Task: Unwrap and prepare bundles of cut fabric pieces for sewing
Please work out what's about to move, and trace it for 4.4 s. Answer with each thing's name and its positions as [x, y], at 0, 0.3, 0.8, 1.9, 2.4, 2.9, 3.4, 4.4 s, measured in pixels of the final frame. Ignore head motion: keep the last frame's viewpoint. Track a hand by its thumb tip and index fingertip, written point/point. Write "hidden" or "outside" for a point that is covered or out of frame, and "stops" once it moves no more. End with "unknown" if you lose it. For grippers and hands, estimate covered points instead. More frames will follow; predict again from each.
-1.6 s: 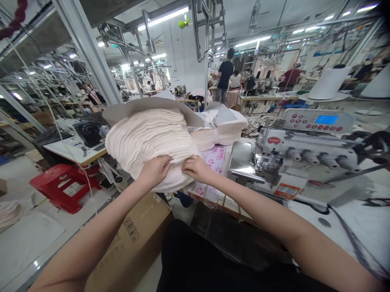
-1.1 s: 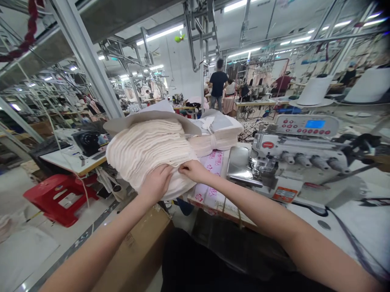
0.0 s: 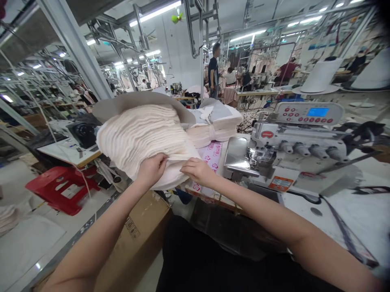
large stack of cream fabric pieces: [146, 142] [147, 143] [146, 144] [143, 141] [143, 141] [163, 146] [146, 143] [143, 142]
left hand: [165, 161]/[167, 158] [164, 164]/[169, 164] [171, 173]/[172, 166] [172, 173]/[170, 168] [168, 165]/[166, 165] [166, 171]/[172, 170] [172, 171]/[170, 170] [174, 172]/[171, 168]
right hand: [184, 172]/[181, 173] [181, 169]/[179, 168] [179, 164]/[180, 165] [182, 164]/[182, 167] [186, 173]/[185, 174] [184, 169]/[186, 172] [184, 166]/[184, 168] [184, 165]/[185, 169]

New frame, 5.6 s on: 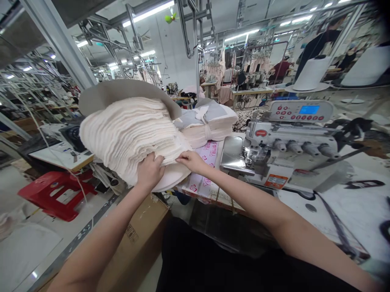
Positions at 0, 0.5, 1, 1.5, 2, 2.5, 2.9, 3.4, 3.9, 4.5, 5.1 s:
large stack of cream fabric pieces: [133, 138] [128, 129] [124, 135] [124, 132] [124, 132] [123, 129] [125, 129] [125, 129] [125, 127] stops
left hand: [163, 165]/[161, 161] [153, 154]/[152, 152] [171, 176]/[174, 171] [178, 169]/[180, 164] [172, 163]/[172, 163] [162, 162]/[166, 164] [172, 168]/[170, 162] [169, 164]/[167, 166] [160, 161]/[160, 160] [169, 167]/[167, 162] [160, 164]/[163, 165]
right hand: [178, 161]/[178, 163] [180, 167]/[179, 166] [168, 156]/[171, 159] [167, 154]/[171, 156] [171, 155]/[171, 156] [186, 164]/[184, 163] [183, 158]/[182, 160] [181, 152]/[179, 153] [189, 163]/[185, 161] [179, 153]/[178, 155] [185, 163]/[184, 162]

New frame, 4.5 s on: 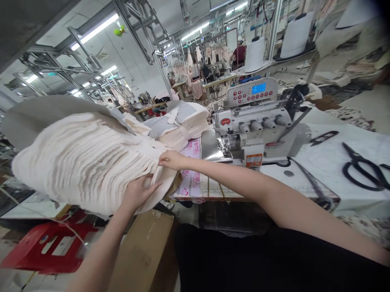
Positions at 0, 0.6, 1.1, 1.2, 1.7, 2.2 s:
left hand: [154, 181]/[151, 177] [144, 182]/[148, 182] [153, 178]/[151, 177] [149, 177]/[147, 176] stops
right hand: [160, 165]/[160, 167] [171, 172]/[170, 171] [160, 164]/[160, 164] [164, 167]/[162, 163] [175, 172]/[170, 171] [167, 168]/[168, 167]

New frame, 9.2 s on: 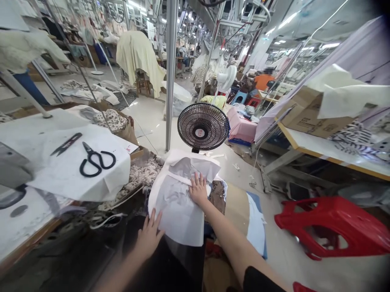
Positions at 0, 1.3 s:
left hand: [162, 228]/[161, 213] [134, 276]/[135, 264]

